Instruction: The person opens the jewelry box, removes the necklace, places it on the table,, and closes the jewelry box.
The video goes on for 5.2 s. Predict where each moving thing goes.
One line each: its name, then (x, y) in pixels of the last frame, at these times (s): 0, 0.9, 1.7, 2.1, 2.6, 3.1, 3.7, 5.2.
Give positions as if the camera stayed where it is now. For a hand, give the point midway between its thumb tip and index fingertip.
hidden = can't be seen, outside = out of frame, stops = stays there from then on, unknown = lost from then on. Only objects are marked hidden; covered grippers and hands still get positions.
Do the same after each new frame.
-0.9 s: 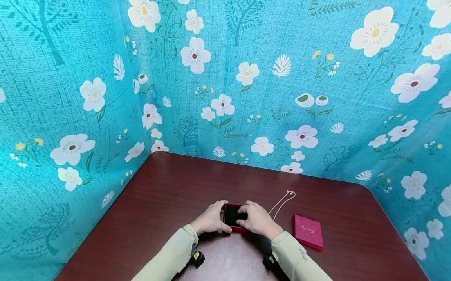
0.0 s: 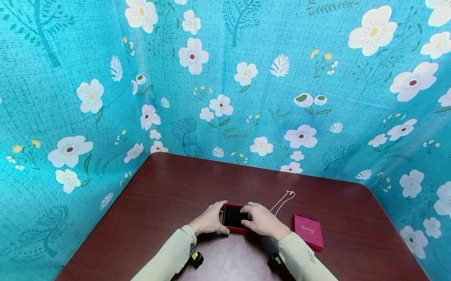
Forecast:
pink jewelry box lid with gold lettering: (308, 232) hidden (306, 231) (306, 231) (305, 231) (296, 226) (282, 219) (242, 216)
right hand: (245, 218) (288, 220) (314, 231) (313, 234) (313, 237) (304, 230) (289, 224) (249, 219)

